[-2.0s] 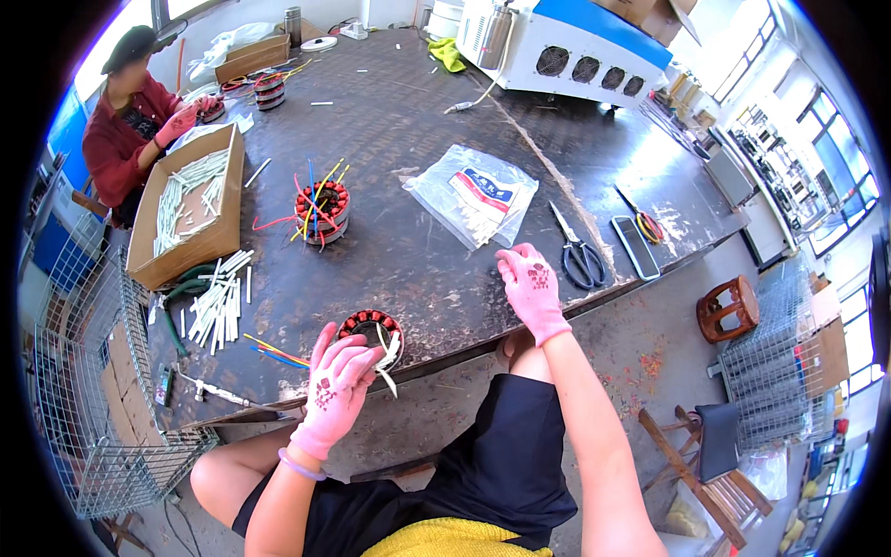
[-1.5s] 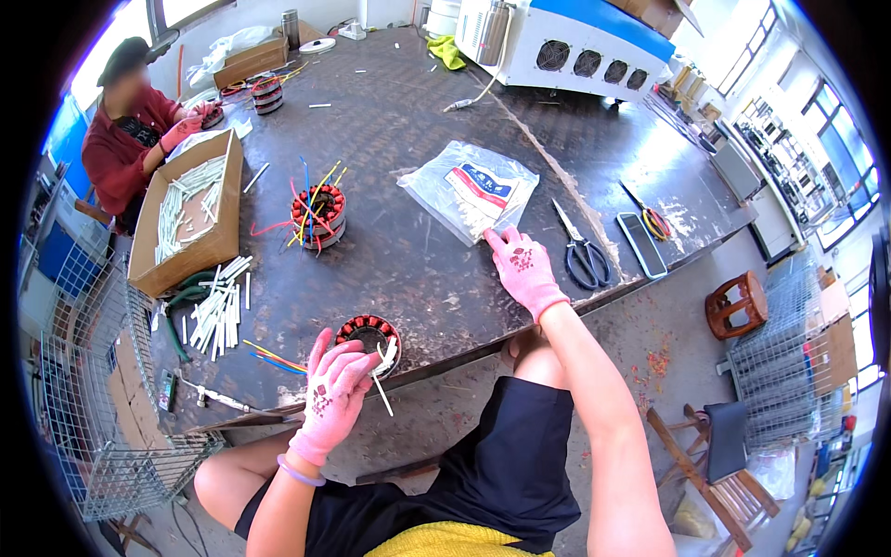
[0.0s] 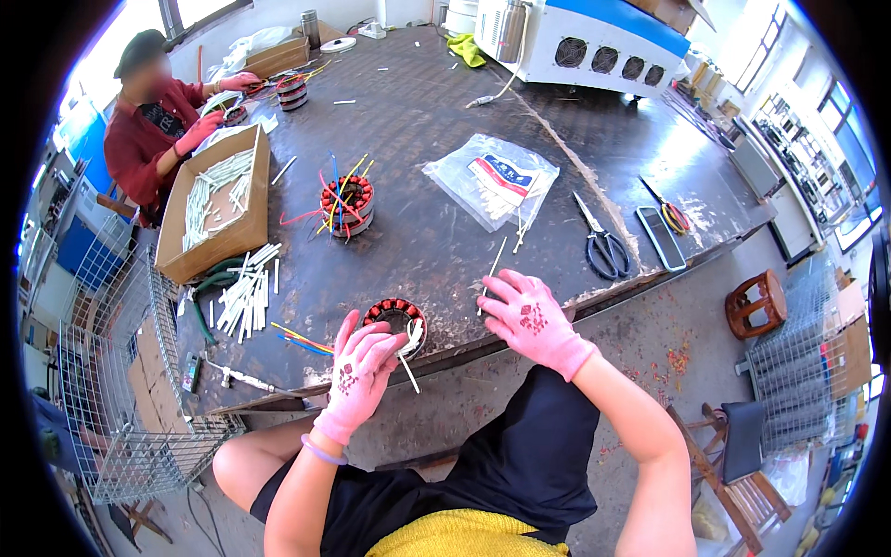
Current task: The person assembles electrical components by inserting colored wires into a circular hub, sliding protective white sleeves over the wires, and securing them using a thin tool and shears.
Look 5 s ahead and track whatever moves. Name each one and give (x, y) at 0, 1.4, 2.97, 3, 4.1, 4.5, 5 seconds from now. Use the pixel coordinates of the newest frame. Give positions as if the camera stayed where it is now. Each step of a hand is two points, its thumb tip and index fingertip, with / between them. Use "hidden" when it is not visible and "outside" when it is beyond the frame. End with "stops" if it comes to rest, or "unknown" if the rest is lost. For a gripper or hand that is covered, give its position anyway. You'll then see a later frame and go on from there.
white cable tie: (493, 270) (432, 390) (408, 361) (407, 357) (415, 363) (410, 356) (393, 328)
left hand: (391, 360)/(404, 337) (401, 386)/(392, 355) (403, 380)/(392, 355) (403, 379)/(392, 355) (406, 382)/(408, 349) (409, 382)/(408, 349) (411, 359)/(404, 349)
right hand: (492, 321)/(485, 300) (457, 434)/(456, 427) (424, 399)/(424, 386) (421, 394)/(423, 382) (418, 368)/(421, 387) (413, 358)/(419, 372) (413, 345)/(409, 340)

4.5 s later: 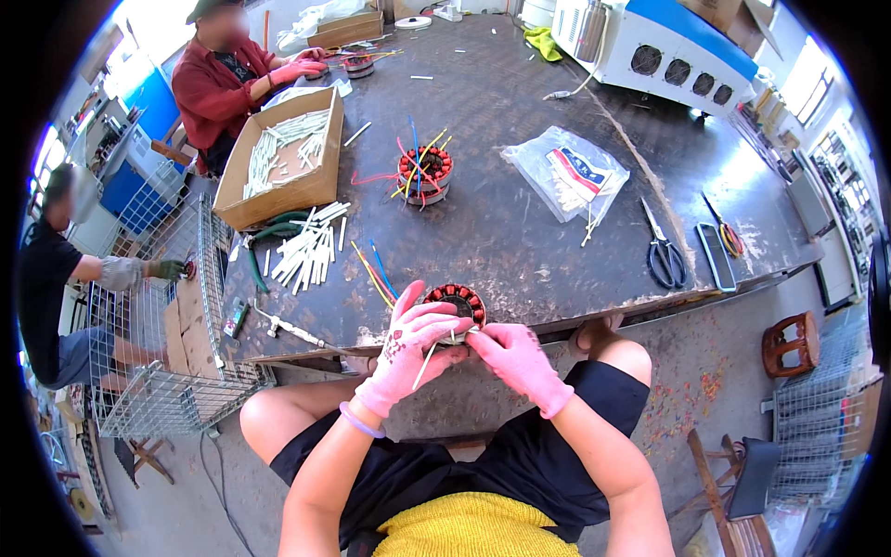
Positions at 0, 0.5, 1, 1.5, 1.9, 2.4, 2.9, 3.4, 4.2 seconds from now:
red-wound stator with white-sleeved leads: (454, 312) (455, 304) (455, 309) (457, 306) (461, 307) (460, 311) (423, 307) stops
black-handled shears: (661, 248) (661, 248) (661, 248) (661, 248) (661, 248) (657, 251) (578, 360) (475, 392) (465, 383)
white cable tie: (469, 331) (458, 300) (464, 325) (480, 321) (475, 286) (468, 309) (404, 318) (393, 341) (393, 345)
left hand: (464, 357)/(470, 323) (471, 334)/(466, 323) (478, 347)/(469, 317) (473, 349)/(468, 327) (478, 346)/(471, 325) (449, 351)/(459, 327) (377, 361)/(364, 337) (386, 353)/(398, 350) (387, 357)/(397, 354)
right hand: (474, 333)/(476, 348) (478, 320)/(475, 314) (486, 329)/(474, 313) (476, 319)/(474, 317) (490, 274)/(490, 263) (657, 254)/(675, 259) (589, 384)/(547, 390) (499, 393)/(471, 431) (475, 385)/(469, 427)

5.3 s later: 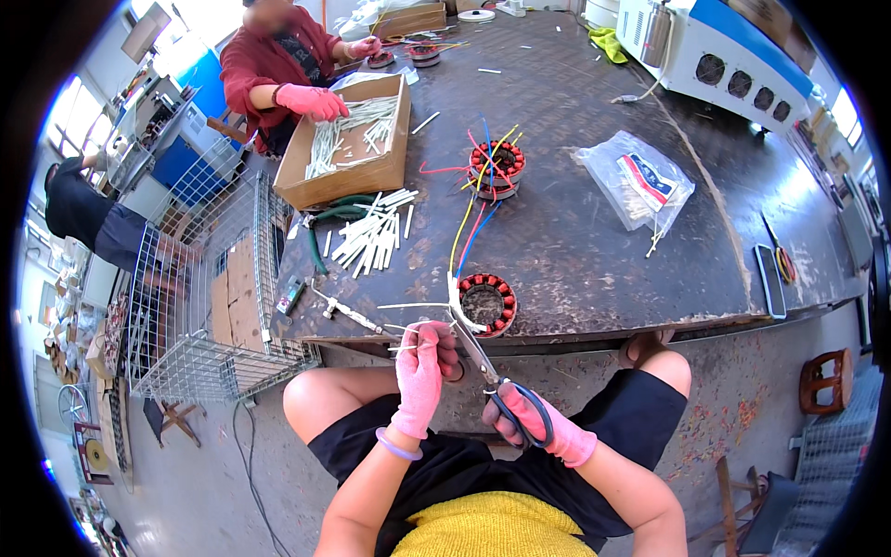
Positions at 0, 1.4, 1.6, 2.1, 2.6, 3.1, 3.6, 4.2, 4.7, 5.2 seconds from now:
red-wound stator with white-sleeved leads: (484, 304) (484, 304) (484, 304) (484, 304) (491, 308) (344, 276) (241, 334) hidden hidden hidden
red-wound stator with red, yellow and blue leads: (497, 163) (497, 163) (497, 163) (497, 163) (497, 163) (497, 163) (497, 163) (497, 163) (502, 214) (516, 278)
black-handled shears: (497, 384) (470, 372) (527, 367) (730, 267) (721, 263) stops
white cable tie: (412, 347) (405, 313) (389, 318) (227, 249) hidden hidden hidden hidden hidden hidden
left hand: (429, 328)/(440, 328) (420, 298)/(437, 308) (398, 301)/(421, 309) (237, 245)/(239, 241) (402, 296)/(400, 257) (370, 309)/(375, 281) (255, 323)/(258, 324) (269, 314)/(262, 327) (284, 283)/(263, 251) (467, 323)/(460, 293)
right hand: (500, 384)/(489, 421) (476, 365)/(454, 390) (538, 363)/(518, 392) (725, 253)/(738, 248) (527, 295)/(540, 280) (464, 287)/(461, 251) (462, 319)/(460, 288) (536, 164)/(545, 166) (520, 206)/(535, 209) (502, 294)/(530, 282)

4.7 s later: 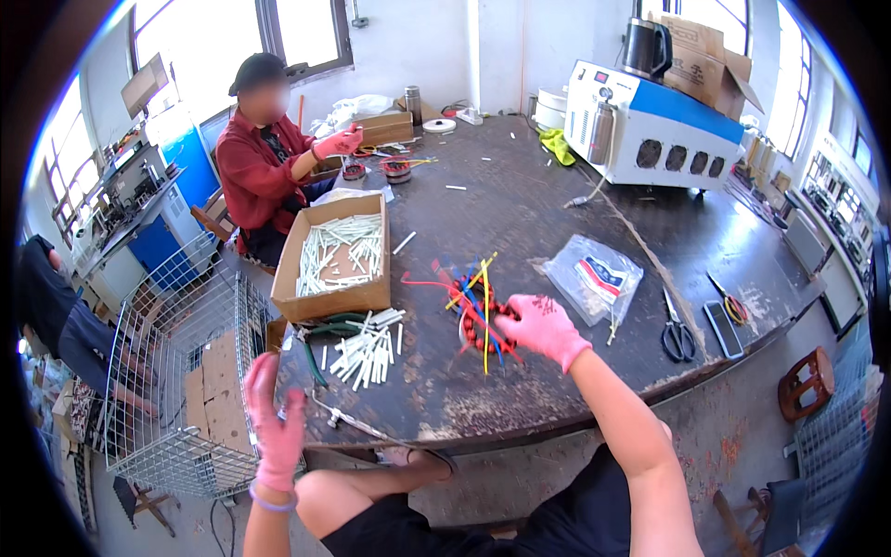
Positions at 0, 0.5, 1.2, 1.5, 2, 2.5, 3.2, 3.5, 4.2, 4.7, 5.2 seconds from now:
red-wound stator with red, yellow and blue leads: (487, 326) (503, 380) (495, 381) (501, 383) (520, 387) (520, 386) (525, 388) (522, 385) (529, 387) (511, 401) (490, 399)
left hand: (296, 389)/(277, 358) (469, 423)/(463, 398) (475, 397)/(474, 386) (497, 402)/(498, 383) (512, 406)/(512, 398) (522, 409)/(512, 400) (541, 409)/(531, 399) (533, 406)/(529, 395) (539, 402)/(537, 397) (524, 407)/(536, 391) (503, 431)/(511, 414)
right hand: (503, 318)/(514, 319) (494, 395)/(516, 382) (490, 389)/(497, 382) (511, 385)/(504, 380) (526, 378)/(519, 372) (530, 378)/(530, 368) (535, 377)/(532, 370) (542, 375)/(538, 370) (543, 374)/(531, 369) (522, 298)/(507, 303) (370, 257)/(386, 248)

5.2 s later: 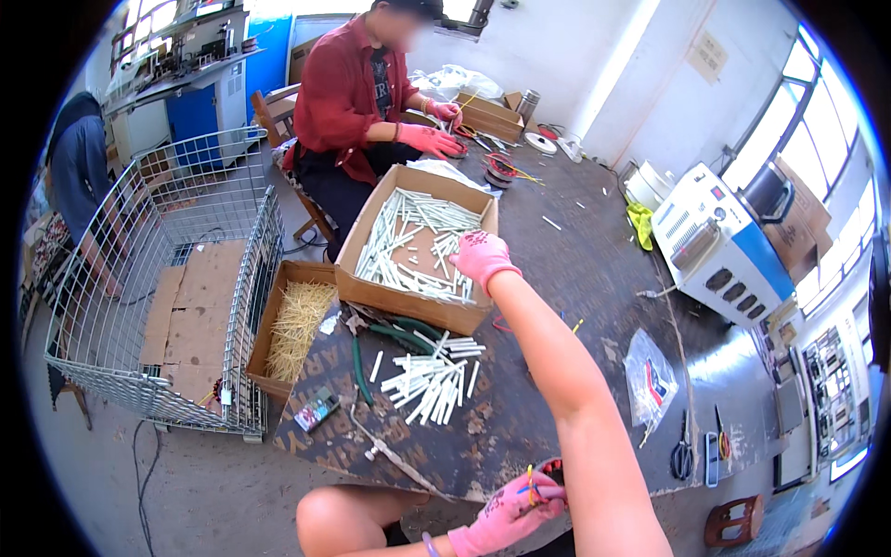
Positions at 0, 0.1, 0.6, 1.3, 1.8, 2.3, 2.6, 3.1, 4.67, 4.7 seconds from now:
red-wound stator with red, yellow and blue leads: (551, 480) (544, 479) (538, 477) (542, 481) (561, 484) (575, 495) stops
small bunch of white sleeves: hidden hidden hidden (446, 256) (558, 288) (619, 434) (688, 441) (652, 450) (712, 426) (712, 425)
left hand: (548, 510)/(562, 498) (543, 508)/(554, 500) (546, 513)/(555, 499) (540, 513)/(553, 501) (555, 498)/(575, 485) (594, 470)/(600, 466) (600, 472)/(605, 461) (590, 474)/(595, 463) stops
right hand: (443, 260)/(461, 256) (435, 266)/(457, 257) (446, 274)/(456, 259) (445, 275)/(451, 263) (547, 298)/(543, 289) (612, 437)/(609, 434) (689, 444)/(673, 440) (640, 461)/(631, 452) (714, 424)/(696, 418) (712, 425)/(694, 419)

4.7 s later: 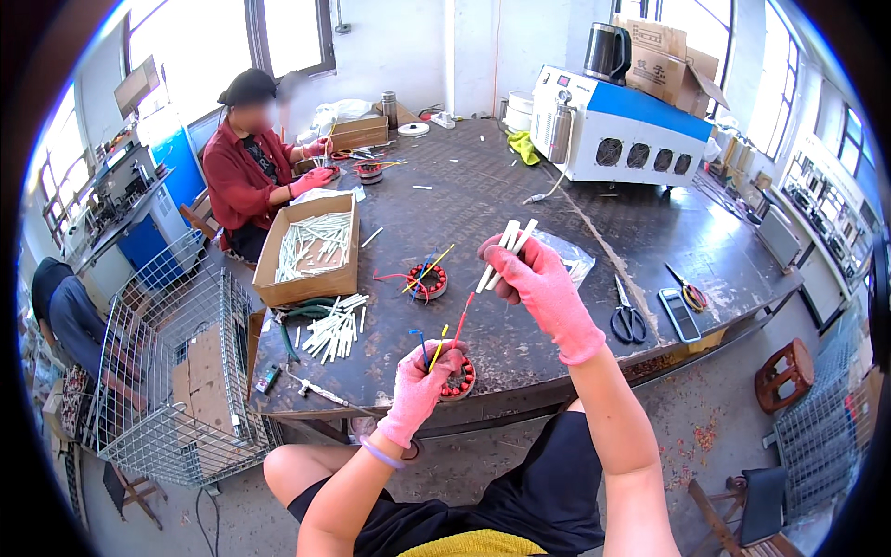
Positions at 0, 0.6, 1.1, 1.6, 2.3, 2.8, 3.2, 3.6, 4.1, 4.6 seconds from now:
red-wound stator with red, yellow and blue leads: (454, 376) (454, 377) (459, 371) (461, 374) (470, 370) (468, 362) (469, 366) stops
small bunch of white sleeves: (505, 252) (492, 263) (490, 276) (476, 353) (480, 362) (527, 336) (514, 296) (494, 289) (494, 310) (493, 309)
left hand: (451, 356)/(460, 346) (454, 354)/(462, 345) (473, 324)/(476, 310) (468, 328)/(476, 320) (481, 317)/(489, 319) (460, 317)/(469, 310) (472, 330)/(481, 329) (473, 333)/(482, 337) (482, 345)/(487, 341) (486, 351)/(484, 341)
right hand: (493, 250)/(482, 255) (473, 268)/(467, 272) (481, 295)/(481, 298) (467, 361)/(478, 355) (479, 366)/(480, 360) (509, 345)/(501, 344) (499, 302)/(491, 312) (473, 294)/(467, 304) (477, 325)/(471, 294) (483, 319)/(505, 323)

